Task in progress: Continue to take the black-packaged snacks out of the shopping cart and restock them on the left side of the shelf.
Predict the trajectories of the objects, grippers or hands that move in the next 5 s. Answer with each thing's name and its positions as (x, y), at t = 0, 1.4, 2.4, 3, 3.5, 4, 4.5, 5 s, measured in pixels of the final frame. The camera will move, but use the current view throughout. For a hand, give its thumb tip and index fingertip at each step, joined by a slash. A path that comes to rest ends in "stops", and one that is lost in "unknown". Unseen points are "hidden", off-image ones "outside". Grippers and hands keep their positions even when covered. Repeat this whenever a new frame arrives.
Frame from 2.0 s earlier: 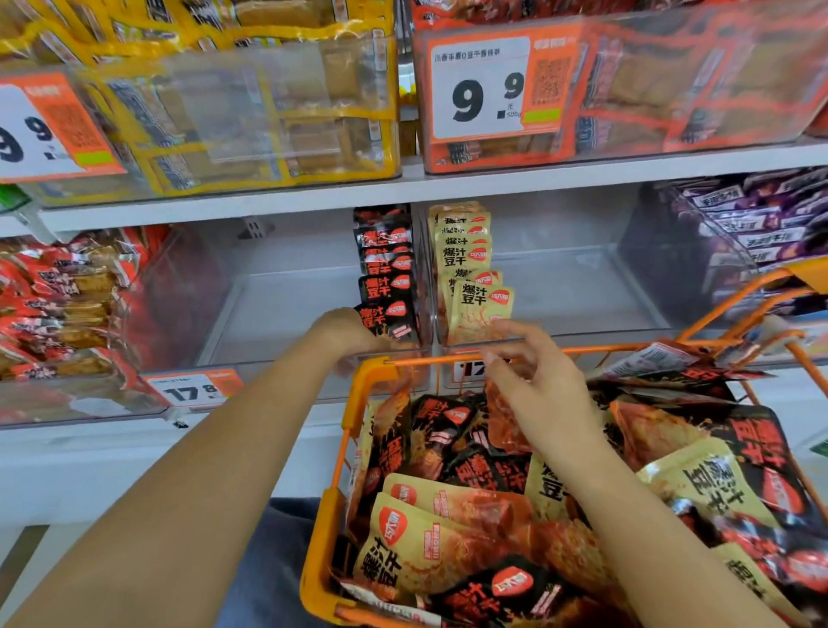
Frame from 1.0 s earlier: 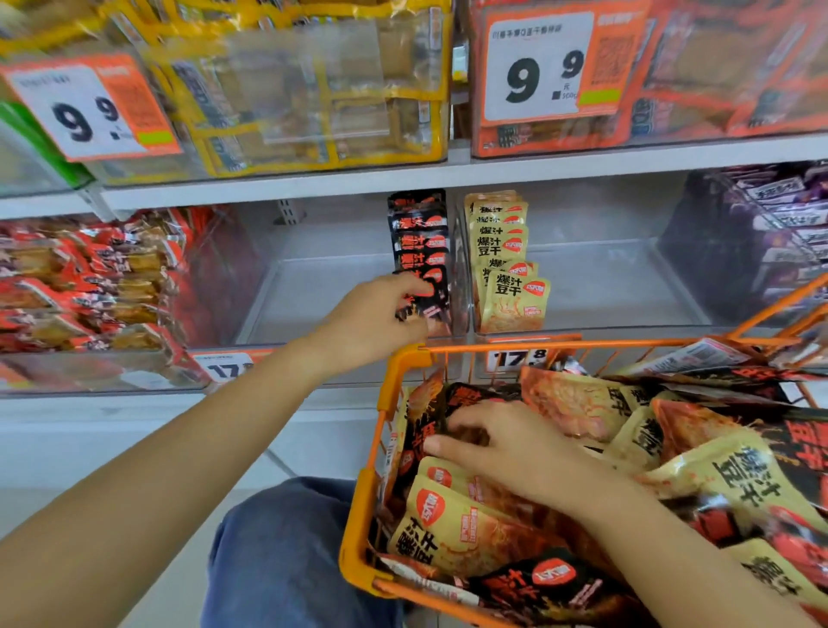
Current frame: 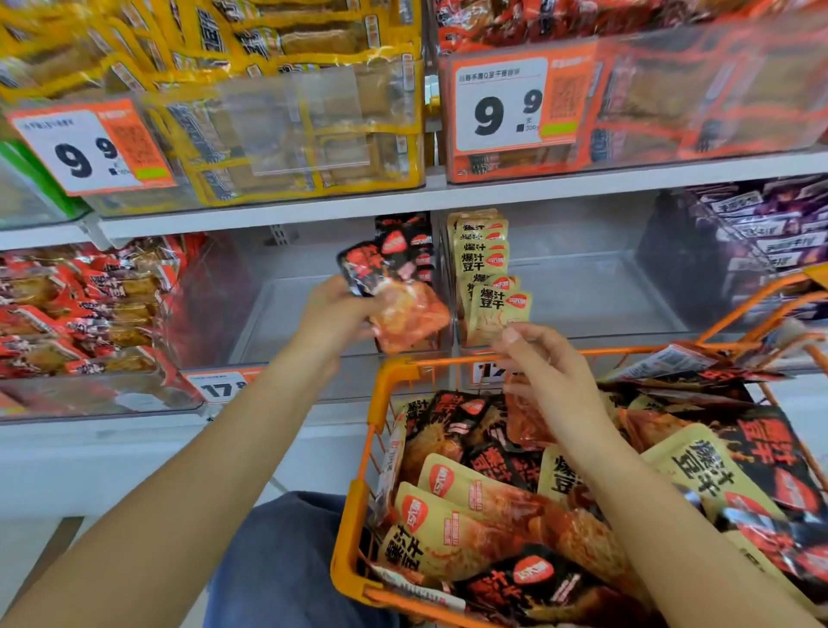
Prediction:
yellow snack packet: (399, 438) (392, 459) (471, 334) (554, 277) (495, 321) (487, 305) (488, 288) (478, 291)
yellow snack packet: (524, 417) (524, 417) (524, 417) (524, 417) (524, 417) (524, 417) (524, 417) (516, 398)
left hand: (396, 304)/(390, 286) (399, 421)/(420, 433) (443, 328)/(436, 299) (475, 326)/(452, 268) (467, 325)/(447, 267) (470, 327)/(450, 267) (468, 326)/(450, 266) (455, 312)/(447, 273)
right hand: (506, 328)/(498, 328) (473, 376)/(467, 378) (493, 351)/(482, 338) (552, 283)/(552, 273) (502, 330)/(513, 338) (481, 321)/(497, 290) (476, 304)/(480, 286) (543, 428)/(574, 407)

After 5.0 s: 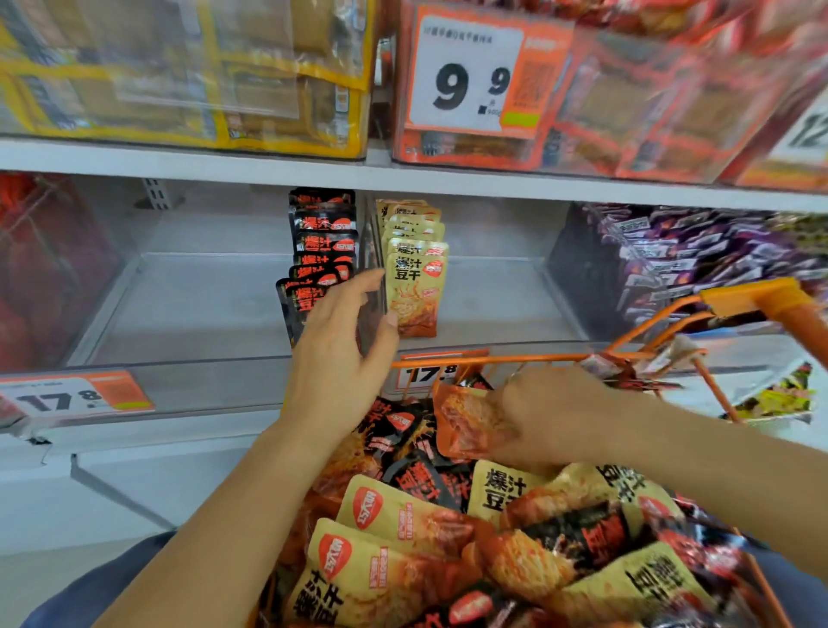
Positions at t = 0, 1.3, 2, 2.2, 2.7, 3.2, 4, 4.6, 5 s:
yellow snack packet: (471, 421) (468, 265) (404, 306) stops
black snack packet: (366, 443) (366, 443) (366, 443) (348, 445) (344, 407) (293, 277) (324, 321) stops
yellow snack packet: (406, 521) (406, 521) (406, 521) (406, 521) (406, 521) (406, 521) (406, 521) (369, 456) (483, 272)
left hand: (392, 312)/(383, 266) (368, 342)/(358, 346) (364, 345)/(360, 332) (345, 336)/(348, 325) (342, 342)/(358, 345) (276, 274)/(276, 259) (281, 279)/(266, 258) (294, 312)/(311, 318) (361, 327)/(361, 310)
right hand: (475, 439)/(503, 414) (474, 276)/(471, 264) (415, 296)/(432, 309) (425, 439)/(370, 414) (396, 365)/(368, 345) (366, 351)/(380, 299) (374, 344)/(396, 295) (370, 461)/(367, 464) (484, 279)/(486, 274)

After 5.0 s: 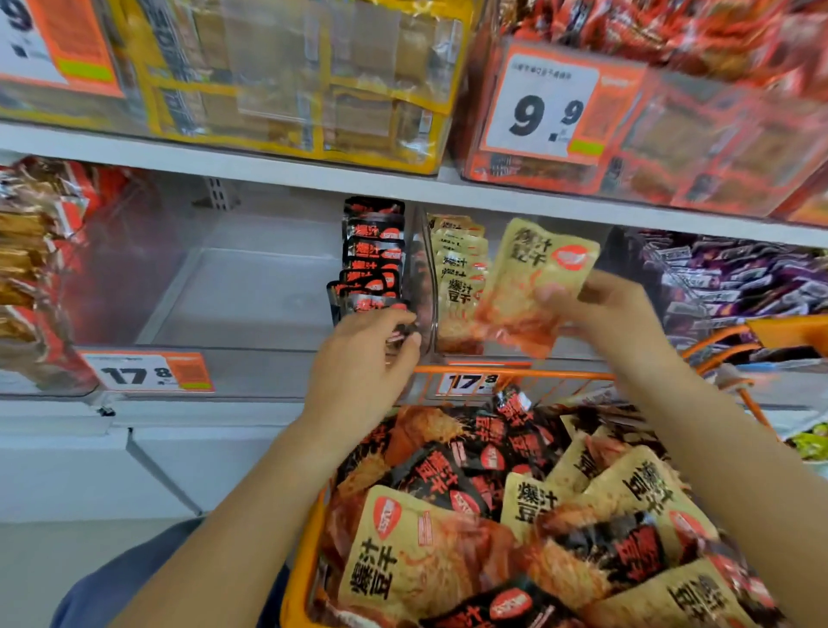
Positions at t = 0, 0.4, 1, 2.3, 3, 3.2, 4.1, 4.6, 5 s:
yellow snack packet: (533, 287) (480, 316) (464, 317) hidden hidden hidden hidden hidden hidden
yellow snack packet: (532, 505) (532, 505) (532, 505) (477, 306) (469, 324) (469, 324) hidden hidden hidden
yellow snack packet: (627, 495) (627, 495) (627, 495) (627, 495) (627, 495) (594, 477) (493, 296) (471, 319) (471, 319)
yellow snack packet: (576, 464) (576, 464) (576, 464) (576, 464) (576, 464) (576, 464) (576, 464) (576, 464) (580, 490)
left hand: (415, 330)/(414, 315) (436, 355)/(423, 338) (439, 351)/(421, 337) (431, 353)/(418, 353) (430, 355)/(419, 349) (432, 358)/(417, 351) (437, 341)/(430, 311) (430, 361)/(423, 346) (427, 373)/(422, 354)
right hand: (535, 293)/(539, 289) (485, 320)/(503, 321) (477, 395)/(511, 406) (485, 309)/(487, 298) (550, 435)/(609, 438) (600, 442)/(603, 450) (507, 286)/(512, 280) (510, 301)/(517, 292) (554, 458)/(561, 450)

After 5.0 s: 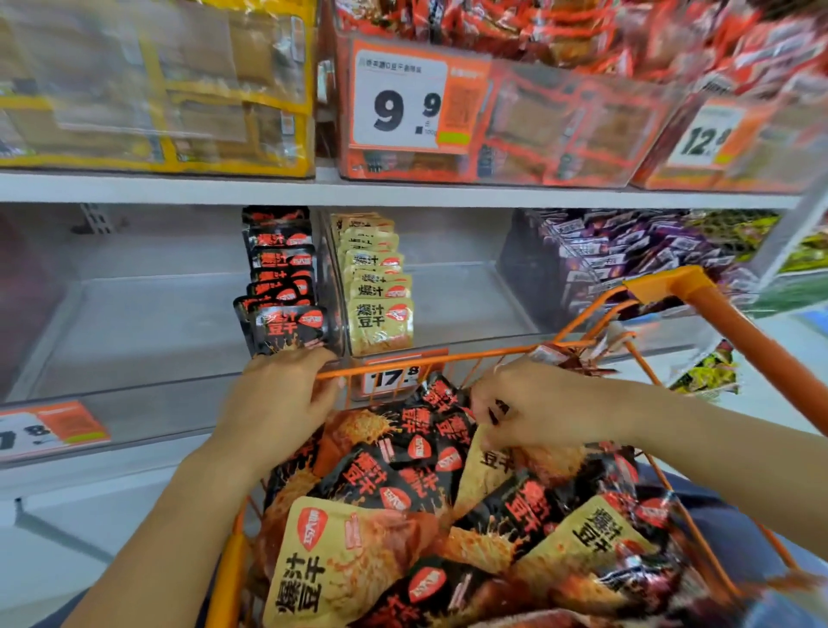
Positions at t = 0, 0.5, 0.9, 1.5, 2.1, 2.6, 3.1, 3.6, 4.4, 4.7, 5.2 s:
yellow snack packet: (484, 464) (389, 362) (366, 341) (380, 318) (383, 325) hidden hidden hidden hidden hidden hidden
yellow snack packet: (349, 563) (349, 563) (349, 563) (349, 563) (349, 563) (399, 344) (387, 328) stops
yellow snack packet: hidden (509, 426) (509, 426) (509, 426) (509, 426) (509, 426) (509, 426) (509, 426) (509, 426) (516, 437) (432, 402)
left hand: (345, 376)/(339, 358) (361, 356)/(356, 382) (354, 363)/(346, 375) (350, 352)/(346, 341) (348, 359)/(344, 358) (340, 356)/(344, 355) (342, 357)/(342, 349) (340, 358)/(340, 350) (335, 358)/(337, 351) (335, 355)/(347, 351) (430, 381)/(430, 377)
right hand: (474, 436)/(481, 426) (374, 296)/(392, 300) (379, 338)/(366, 325) (382, 327)/(385, 315) (385, 489)/(386, 473) (423, 345)/(415, 334) (403, 335)/(404, 325) (399, 322)/(408, 324) (513, 403)/(493, 398) (521, 420)/(521, 423) (442, 368)/(441, 313)

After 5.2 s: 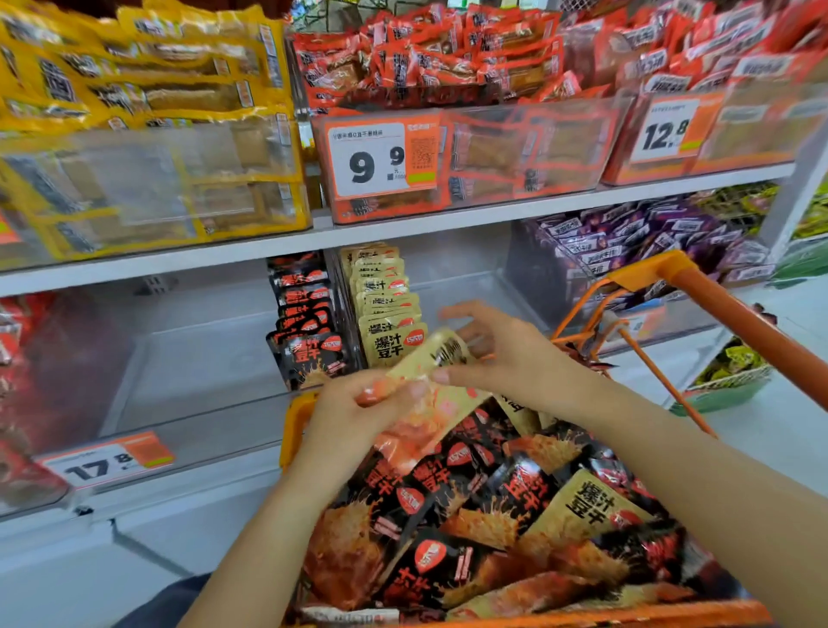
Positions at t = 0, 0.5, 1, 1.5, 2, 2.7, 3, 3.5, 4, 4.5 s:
yellow snack packet: (424, 401) (448, 293) (397, 350) stops
black snack packet: (502, 508) (502, 508) (502, 508) (494, 503) (274, 342) (320, 359) (317, 354) (317, 336) (316, 328) (318, 346)
left hand: (423, 384)/(424, 381) (363, 360)/(345, 327) (355, 374)/(342, 346) (478, 408)/(475, 406) (276, 333)/(272, 327) (324, 384)/(316, 373) (326, 375)/(291, 340) (323, 363)/(275, 308) (324, 346)/(251, 269) (324, 355)/(282, 341)
right hand: (434, 372)/(431, 326) (452, 281)/(464, 275) (390, 346)/(400, 335) (508, 474)/(511, 459) (380, 340)/(388, 311) (395, 368)/(396, 332) (395, 368)/(396, 331) (395, 368)/(395, 331) (395, 368)/(395, 332) (392, 370)/(387, 331)

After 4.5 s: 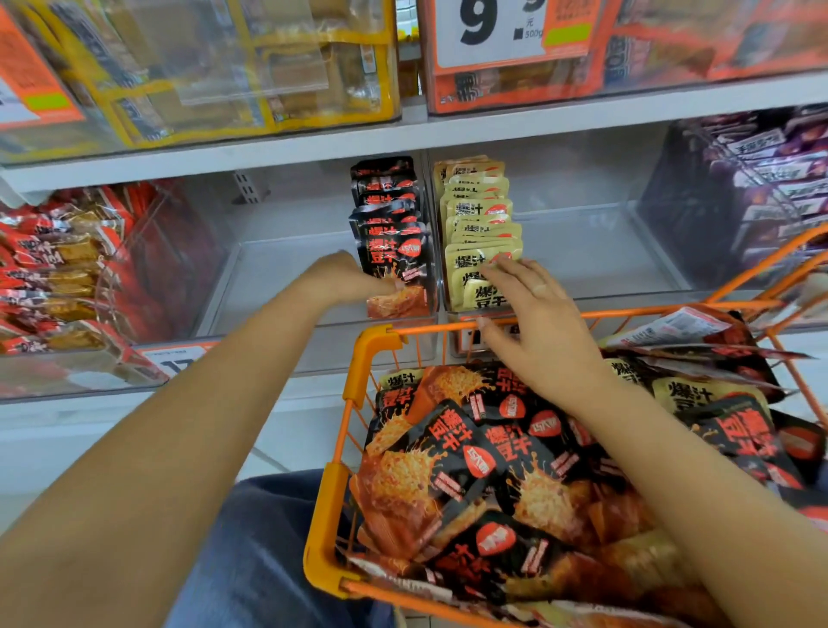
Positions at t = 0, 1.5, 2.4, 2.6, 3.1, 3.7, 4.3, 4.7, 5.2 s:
black snack packet: (420, 473) (391, 289) (374, 305) (374, 305) hidden hidden hidden hidden hidden
black snack packet: (498, 553) (498, 553) (420, 362) (360, 247) (394, 285) (395, 279) (394, 294) hidden hidden
black snack packet: (466, 390) (466, 390) (466, 390) (466, 390) (466, 390) (466, 390) (487, 394) (417, 290) (442, 329)
left hand: (402, 286)/(360, 265) (400, 289)/(365, 254) (408, 346)/(406, 335) (365, 240)/(347, 244) (402, 312)/(361, 318) (420, 315)/(398, 294) (467, 421)/(499, 360) (457, 314)/(460, 308) (431, 306)/(431, 300)
right hand: (479, 314)/(479, 266) (481, 314)/(465, 316) (430, 344)/(450, 366) (483, 310)/(487, 273) (465, 329)/(470, 302) (465, 335)/(465, 319) (568, 264)/(546, 264) (471, 286)/(448, 296) (464, 309)/(461, 311)

